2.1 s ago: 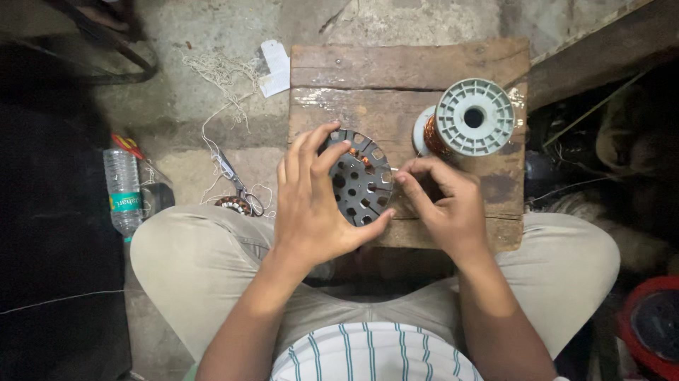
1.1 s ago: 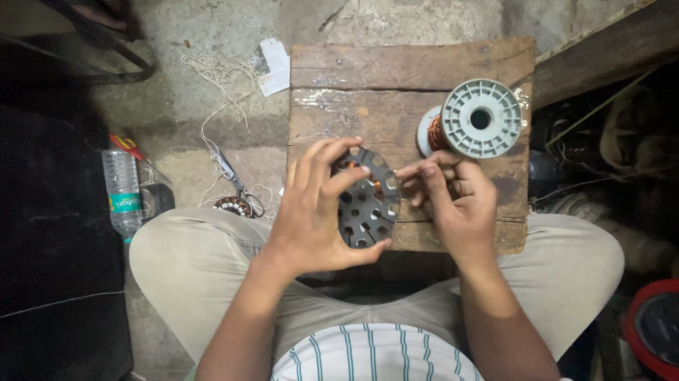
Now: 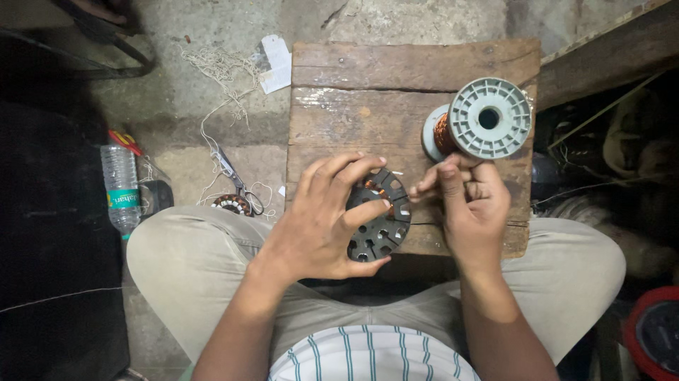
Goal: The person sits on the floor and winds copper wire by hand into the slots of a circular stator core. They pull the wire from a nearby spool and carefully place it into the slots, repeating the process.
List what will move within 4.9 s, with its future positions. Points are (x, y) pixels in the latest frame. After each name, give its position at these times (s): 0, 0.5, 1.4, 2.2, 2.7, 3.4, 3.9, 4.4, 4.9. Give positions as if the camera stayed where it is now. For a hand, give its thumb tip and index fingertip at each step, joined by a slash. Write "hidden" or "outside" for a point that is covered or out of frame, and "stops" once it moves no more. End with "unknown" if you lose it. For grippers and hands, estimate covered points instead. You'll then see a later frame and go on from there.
round slotted metal stator core: (375, 215) (371, 210) (367, 204) (388, 211) (391, 219) (383, 234) (388, 229) (388, 219) (384, 216)
thin copper wire strand: hidden hidden hidden hidden hidden (409, 212) (412, 182) (416, 184) (421, 186)
left hand: (390, 259)/(387, 201) (384, 253)/(379, 184) (386, 203)/(383, 190) (429, 265)/(406, 161) (418, 244)/(391, 178) (410, 258)/(384, 218) (411, 249)/(390, 226) (408, 243)/(391, 203) (410, 239)/(380, 194)
right hand: (448, 167)/(441, 165) (431, 175)/(429, 163) (427, 168)/(420, 156) (438, 173)/(425, 165) (454, 164)/(438, 158) (418, 213)/(401, 233) (422, 187)/(415, 180) (424, 218)/(421, 210) (439, 186)/(433, 182)

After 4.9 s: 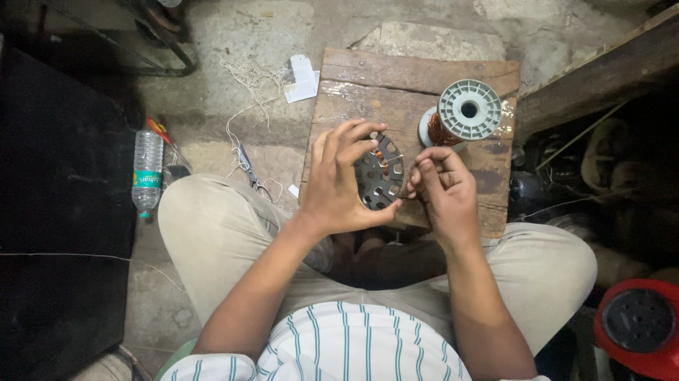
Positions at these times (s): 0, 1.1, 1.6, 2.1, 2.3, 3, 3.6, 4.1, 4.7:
round slotted metal stator core: (377, 171) (380, 176) (368, 175) (368, 173) (362, 170) (367, 176) (374, 179) (365, 168) (366, 172)
thin copper wire strand: (408, 163) hidden (411, 181) (415, 179) (423, 173) (398, 181) (405, 180) (404, 202) (417, 189)
left hand: (398, 201)/(374, 142) (398, 207)/(379, 144) (390, 210)/(359, 141) (389, 210)/(359, 141) (386, 208)/(348, 137) (389, 215)/(360, 153) (391, 212)/(372, 160) (389, 201)/(354, 137) (388, 207)/(356, 144)
right hand: (423, 162)/(419, 161) (459, 181)/(440, 182) (434, 170)/(424, 181) (451, 157)/(439, 168) (467, 149)/(455, 162) (404, 182)/(387, 187) (414, 177)/(410, 182) (413, 207)/(416, 206) (436, 180)/(440, 181)

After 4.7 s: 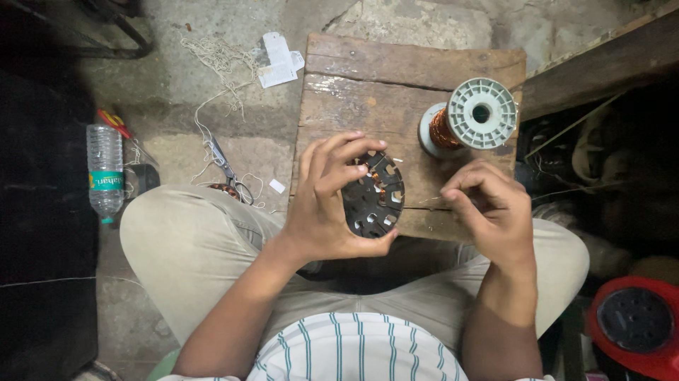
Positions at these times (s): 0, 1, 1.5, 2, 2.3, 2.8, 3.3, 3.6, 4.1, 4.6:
round slotted metal stator core: (372, 195) (380, 202) stops
thin copper wire strand: (423, 200) (408, 192) (409, 196) (403, 225) (414, 227) (417, 204) (410, 203) (406, 203) (411, 200) (412, 233)
left hand: (395, 228)/(365, 170) (399, 236)/(379, 188) (398, 241)/(384, 191) (395, 234)/(384, 185) (398, 236)/(377, 180) (397, 243)/(374, 180) (397, 241)/(378, 187) (396, 242)/(377, 190) (394, 240)/(381, 190) (396, 238)/(376, 182)
right hand: (444, 191)/(448, 192) (416, 193)/(401, 194) (411, 200)/(409, 189) (409, 229)/(410, 222) (423, 236)/(427, 223) (428, 208)/(434, 197) (410, 215)/(404, 174) (413, 210)/(410, 197) (417, 199)/(419, 194) (421, 239)/(428, 229)

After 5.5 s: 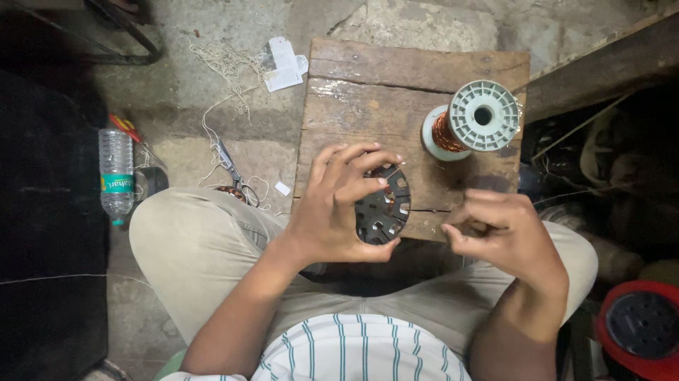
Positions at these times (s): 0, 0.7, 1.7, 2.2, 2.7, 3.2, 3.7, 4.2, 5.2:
round slotted metal stator core: (381, 204) (382, 205) (380, 203) (382, 205) (381, 199) (361, 194) (357, 191) (360, 196) (381, 204)
thin copper wire strand: (426, 222) (431, 184) (410, 237) (435, 178) (439, 233) (434, 210) (444, 243) (457, 182) (411, 191)
left hand: (399, 238)/(378, 183) (398, 241)/(381, 184) (398, 237)/(375, 179) (399, 239)/(379, 184) (396, 234)/(385, 176) (388, 235)/(336, 156) (386, 233)/(330, 150) (388, 236)/(337, 157) (400, 237)/(377, 186)
right hand: (443, 232)/(447, 222) (450, 187)/(455, 166) (422, 249)/(423, 239) (459, 172)/(464, 170) (478, 252)/(485, 245) (476, 219)/(480, 212) (495, 271)/(504, 264) (523, 184)/(527, 182) (419, 194)/(420, 188)

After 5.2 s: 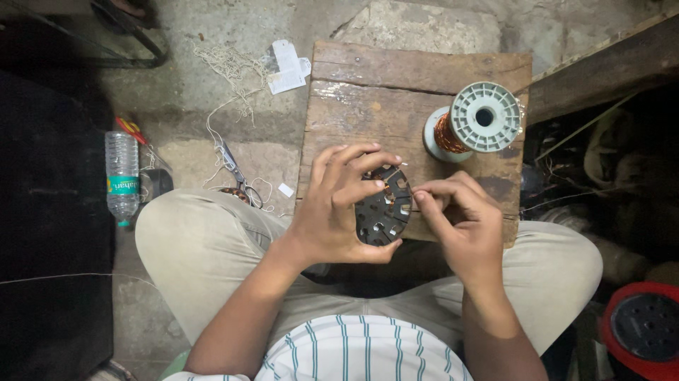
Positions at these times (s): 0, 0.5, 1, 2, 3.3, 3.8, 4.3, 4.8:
round slotted metal stator core: (382, 205) (378, 202) (378, 205) (377, 198) (377, 202) (388, 205) (393, 214) (393, 216)
thin copper wire strand: (412, 194) (415, 226) (430, 183) (452, 223) (434, 199) hidden hidden hidden
left hand: (401, 239)/(377, 187) (400, 239)/(371, 176) (397, 242)/(370, 177) (400, 235)/(366, 167) (398, 241)/(371, 177) (400, 234)/(391, 177) (405, 243)/(394, 179) (406, 246)/(396, 181)
right hand: (419, 196)/(421, 191) (429, 238)/(431, 226) (454, 179)/(457, 171) (493, 241)/(495, 230) (464, 199)/(466, 193) (477, 208)/(472, 187) (425, 212)/(425, 173) (421, 212)/(426, 174)

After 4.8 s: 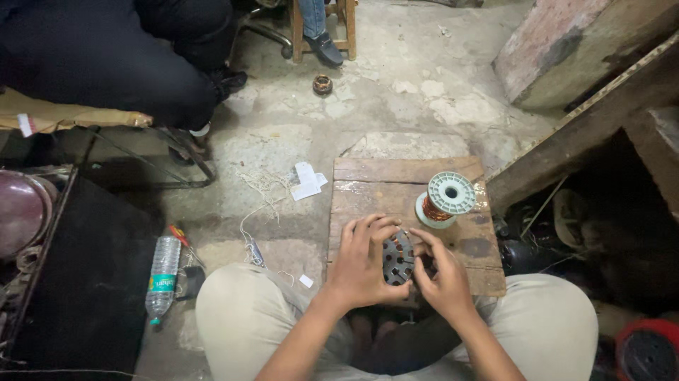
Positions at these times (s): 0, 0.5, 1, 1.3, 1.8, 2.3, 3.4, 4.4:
round slotted metal stator core: (396, 257) (399, 258) (382, 250) (381, 249) (383, 254) (380, 250) (385, 256) (388, 256)
left hand: (409, 284)/(394, 229) (412, 285)/(396, 227) (421, 280)/(409, 229) (419, 279)/(406, 231) (426, 279)/(417, 219) (431, 265)/(408, 216) (388, 244)/(382, 234) (412, 306)/(404, 227)

